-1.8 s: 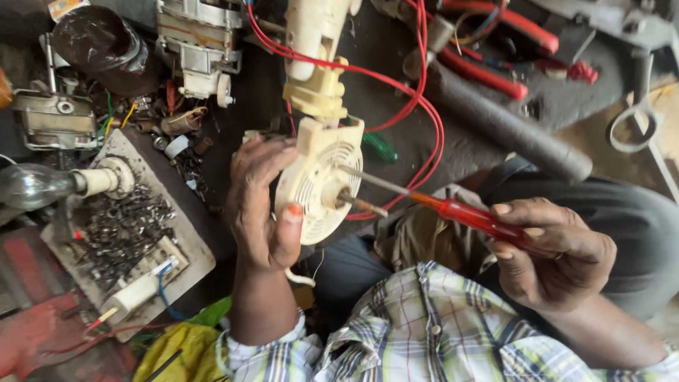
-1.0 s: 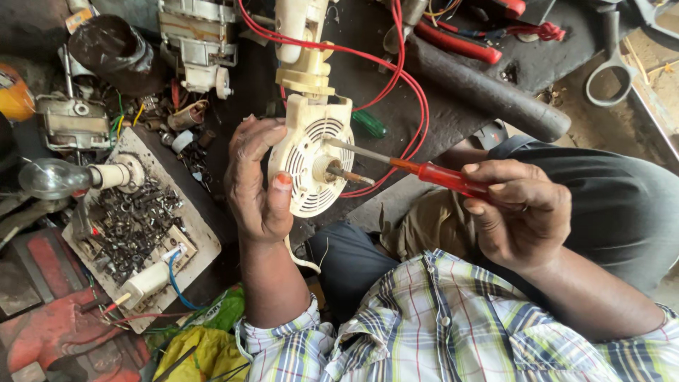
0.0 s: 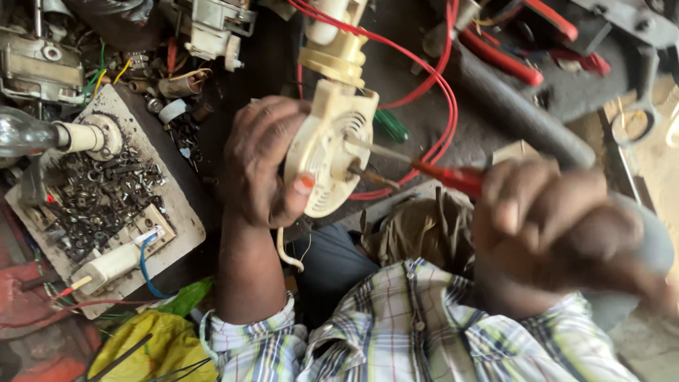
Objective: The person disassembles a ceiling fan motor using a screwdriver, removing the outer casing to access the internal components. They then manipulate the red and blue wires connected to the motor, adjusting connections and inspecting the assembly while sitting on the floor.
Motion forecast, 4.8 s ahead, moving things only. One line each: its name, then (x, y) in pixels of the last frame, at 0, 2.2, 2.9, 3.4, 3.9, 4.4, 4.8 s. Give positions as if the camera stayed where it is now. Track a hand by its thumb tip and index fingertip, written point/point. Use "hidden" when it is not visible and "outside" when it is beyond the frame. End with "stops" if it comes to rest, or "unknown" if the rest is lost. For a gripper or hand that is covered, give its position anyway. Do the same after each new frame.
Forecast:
red-handled screwdriver: (443, 175) (414, 188) (398, 187) (442, 162) (434, 163) (413, 161) (436, 156)
round cream vented motor cover: (331, 152) (307, 141) (295, 151) (289, 156) (283, 162) (286, 148) (298, 147)
left hand: (312, 174)/(308, 109) (301, 168)/(312, 111) (261, 175)/(274, 108) unknown
right hand: (670, 297)/(562, 259) (440, 219)/(439, 187) (432, 228)/(426, 187) (456, 189)/(468, 167) (483, 182)/(521, 146) (456, 195)/(466, 184) (485, 183)/(491, 153)

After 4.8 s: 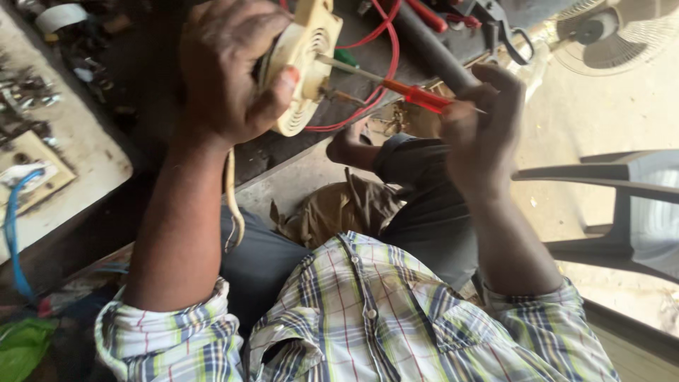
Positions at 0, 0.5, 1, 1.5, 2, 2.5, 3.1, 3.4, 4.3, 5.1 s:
red-handled screwdriver: (414, 94) (411, 91) (410, 91) (412, 92) (408, 98) (412, 92) (408, 103) (400, 102) (401, 100) (407, 88)
left hand: (291, 71)/(281, 28) (289, 74)/(281, 24) (288, 76)/(276, 27) (287, 76)/(275, 24) (292, 77)/(278, 25) (295, 68)/(284, 17) (288, 75)/(276, 20) (290, 77)/(277, 21) (301, 72)/(286, 16) (304, 66)/(287, 8)
right hand: (456, 110)/(459, 85) (440, 108)/(465, 96) (462, 110)/(483, 92) (468, 102)/(482, 93) (467, 110)/(465, 100) (471, 96)/(471, 81) (454, 124)/(472, 101) (449, 120)/(454, 102) (445, 116)/(449, 97) (452, 107)/(454, 92)

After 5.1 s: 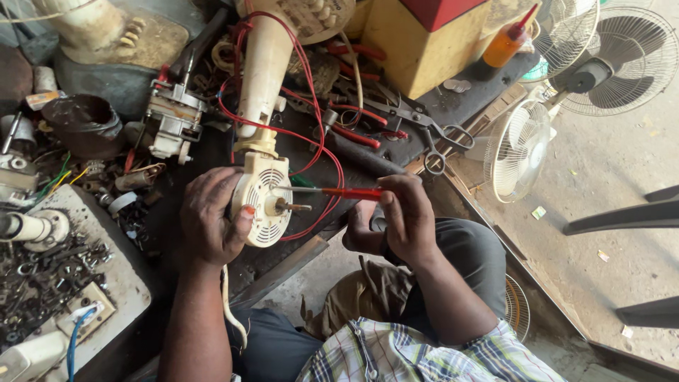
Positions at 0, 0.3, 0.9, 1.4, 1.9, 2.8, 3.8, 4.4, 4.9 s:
red-handled screwdriver: (345, 192) (346, 192) (346, 194) (344, 189) (343, 193) (357, 168) (318, 126) stops
round cream vented motor cover: (264, 201) (265, 203) (258, 205) (256, 205) (254, 205) (255, 205) (255, 205) (257, 195) (261, 178)
left hand: (253, 207)/(241, 172) (252, 208)/(241, 176) (247, 211)/(237, 177) (246, 211)/(236, 177) (244, 211)/(235, 177) (244, 210)/(234, 179) (248, 210)/(232, 177) (255, 205)/(239, 174) (267, 189)/(250, 160)
right hand: (386, 195)/(384, 183) (382, 201)/(387, 184) (378, 199)/(389, 178) (385, 194)/(390, 176) (375, 194)/(381, 179) (394, 176)/(398, 164) (275, 191)/(286, 187) (279, 179)/(283, 183) (289, 169)/(295, 165)

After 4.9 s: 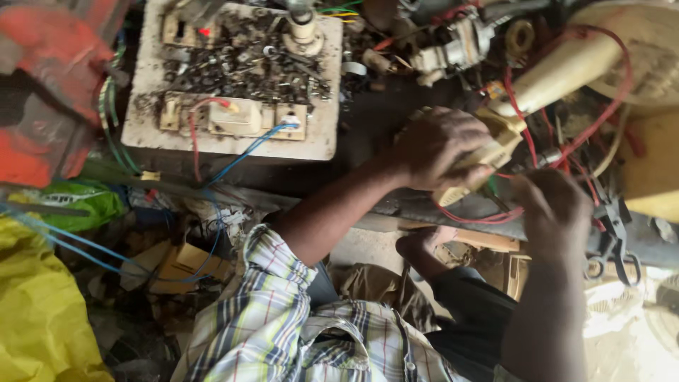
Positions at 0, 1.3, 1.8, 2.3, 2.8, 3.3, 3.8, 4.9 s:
round cream vented motor cover: (483, 159) hidden (482, 168) (495, 174) (501, 194) (491, 193) (479, 189) hidden
metal fan motor with shaft: hidden hidden hidden (495, 142) (495, 142) (495, 142) (502, 137) (478, 147)
left hand: (485, 173)/(485, 137) (491, 179)/(500, 146) (476, 155)/(487, 136) (482, 183)/(480, 165) (476, 215)/(481, 197) (462, 225)/(473, 206) (458, 198)/(475, 159) (434, 182)/(463, 115)
right hand: (516, 179)/(519, 181) (338, 81)/(334, 65) (544, 228)/(548, 224) (490, 240)/(496, 234) (473, 234)/(495, 220) (453, 230)/(537, 204) (428, 211)/(520, 198) (484, 366)/(503, 370)

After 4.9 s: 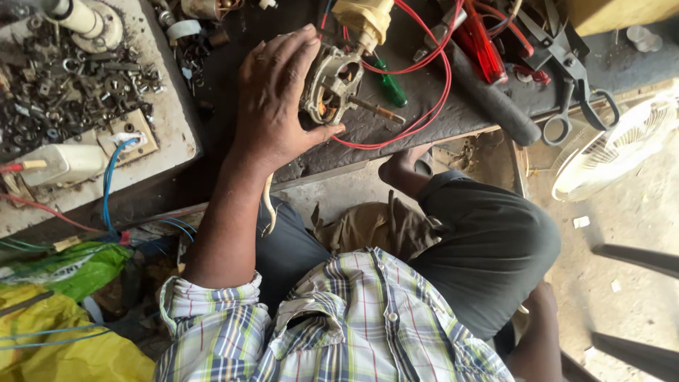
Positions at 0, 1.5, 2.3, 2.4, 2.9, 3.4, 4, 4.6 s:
metal fan motor with shaft: (327, 85) (305, 47) (305, 88) (306, 87) (306, 87) (301, 90) (305, 92) (308, 99)
left hand: (342, 129)/(313, 40) (251, 44)/(267, 13) (256, 84)/(296, 66) (258, 83)/(296, 65) (262, 80)/(302, 61) (271, 86)/(297, 59) (276, 85)/(293, 57) (282, 79)/(303, 65)
right hand: (506, 269)/(529, 265) (413, 233)/(415, 210) (413, 229)/(418, 206) (413, 229)/(418, 204) (417, 227)/(421, 206) (417, 226)/(421, 203) (414, 225)/(417, 202) (413, 230)/(413, 204)

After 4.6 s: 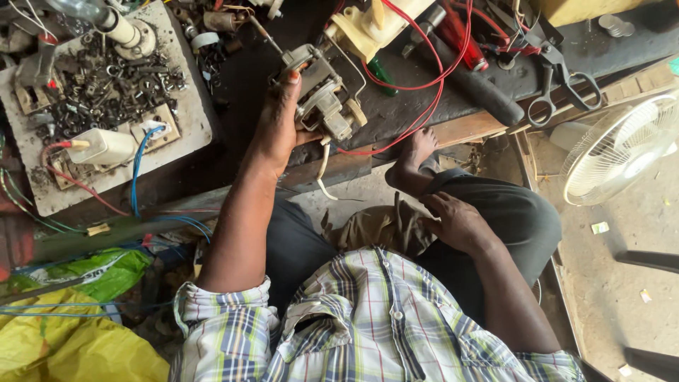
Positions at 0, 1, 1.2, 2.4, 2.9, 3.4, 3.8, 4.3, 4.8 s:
metal fan motor with shaft: (315, 89) (311, 89) (309, 88) (326, 107) (323, 111) (337, 97) (344, 99) (346, 92) (363, 107)
cream fan stand with red wires: (390, 15) (390, 15) (390, 15) outside outside outside outside outside (396, 8)
green-handled screwdriver: (382, 76) (382, 76) (382, 76) (390, 73) (392, 75) (462, 103) (472, 139) (437, 129) (416, 103)
left hand: (291, 76)/(309, 68) (346, 138)/(281, 45) (343, 138)/(280, 48) (367, 58)/(330, 5) (362, 65)/(321, 10) (337, 59)/(308, 12) (357, 72)/(323, 29) (343, 97)/(315, 7) (359, 92)/(311, 32)
right hand: (424, 222)/(423, 198) (418, 219)/(419, 198) (404, 214)/(403, 195) (395, 95)/(404, 81) (398, 93)/(414, 80) (455, 107)/(472, 93) (474, 147)/(510, 110) (442, 137)/(456, 108) (411, 105)/(425, 69)

